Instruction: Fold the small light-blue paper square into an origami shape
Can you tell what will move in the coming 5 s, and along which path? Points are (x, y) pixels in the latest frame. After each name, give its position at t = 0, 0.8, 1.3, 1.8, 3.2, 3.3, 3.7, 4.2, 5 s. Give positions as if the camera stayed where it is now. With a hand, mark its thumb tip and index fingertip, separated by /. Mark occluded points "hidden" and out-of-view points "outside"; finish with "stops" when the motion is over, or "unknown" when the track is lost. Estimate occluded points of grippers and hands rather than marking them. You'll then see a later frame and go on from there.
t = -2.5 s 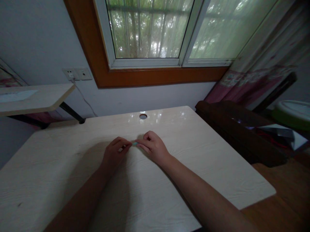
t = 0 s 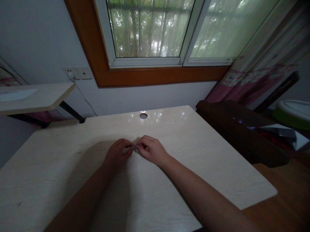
left hand: (132, 148)/(133, 147) (132, 149)/(134, 142) (132, 147)/(131, 143) (132, 147)/(131, 144) (132, 146)/(131, 141) (132, 146)/(131, 141) (132, 144)/(132, 148) (131, 144)/(132, 149) (132, 147)/(132, 154)
right hand: (139, 147)/(138, 147) (137, 147)/(138, 146) (136, 147)/(138, 146) (137, 146)/(139, 146) (136, 149)/(136, 139) (137, 148)/(136, 138) (137, 148)/(137, 138) (139, 142)/(141, 135) (138, 144)/(139, 137)

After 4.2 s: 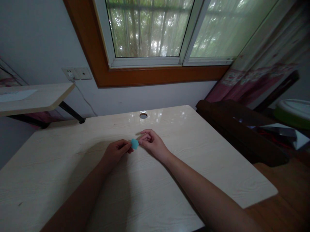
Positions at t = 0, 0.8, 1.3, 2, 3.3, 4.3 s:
right hand: (140, 142)/(141, 134) (138, 144)/(139, 136) (138, 144)/(140, 137) (138, 145)/(142, 139) (138, 146)/(137, 148) (138, 146)/(137, 147)

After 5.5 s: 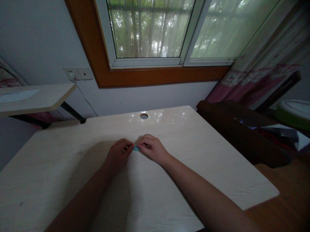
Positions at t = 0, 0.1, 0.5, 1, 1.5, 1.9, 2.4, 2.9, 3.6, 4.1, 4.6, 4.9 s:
right hand: (139, 146)/(138, 148) (139, 145)/(138, 147) (139, 147)/(137, 148) (140, 145)/(139, 148) (142, 140)/(142, 143) (140, 145)/(139, 143) (139, 146)/(138, 147) (138, 146)/(139, 148) (138, 147)/(141, 150) (138, 147)/(137, 148) (140, 143)/(139, 145) (139, 145)/(138, 145)

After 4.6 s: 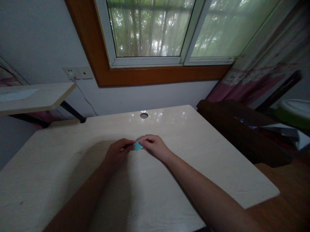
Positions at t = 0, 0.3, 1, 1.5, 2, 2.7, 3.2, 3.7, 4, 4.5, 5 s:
small light-blue folded paper: (138, 146) (137, 146) (137, 146) (137, 144) (137, 147) (134, 142) (137, 144) (137, 143) (139, 141) stops
left hand: (133, 147)/(135, 143) (132, 147)/(134, 144) (134, 147)/(135, 144) (134, 147)/(135, 148) (134, 148)/(133, 149) (131, 144)/(129, 147) (134, 146)/(132, 148) (134, 144)/(134, 146) (136, 143)/(136, 146) (135, 145)/(135, 147) (135, 143)/(135, 138)
right hand: (140, 142)/(139, 144) (139, 144)/(138, 144) (139, 144)/(138, 145) (140, 142)/(138, 143) (137, 148)/(136, 148) (143, 141)/(141, 142) (140, 142)/(139, 147) (141, 142)/(140, 145) (143, 140)/(142, 143) (143, 141)/(142, 145) (145, 138)/(143, 142)

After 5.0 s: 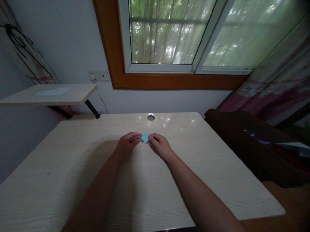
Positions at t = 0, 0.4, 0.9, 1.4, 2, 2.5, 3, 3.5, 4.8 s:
small light-blue folded paper: (145, 138) (144, 139) (144, 139) (144, 139) (144, 138) (144, 139) (144, 145) (143, 141) (141, 139)
left hand: (140, 140)/(141, 136) (142, 141)/(144, 135) (144, 143)/(145, 133) (145, 145)/(146, 134) (145, 144)/(145, 135) (142, 139)/(142, 142) (144, 143)/(143, 145) (141, 140)/(141, 143) (139, 138)/(139, 141)

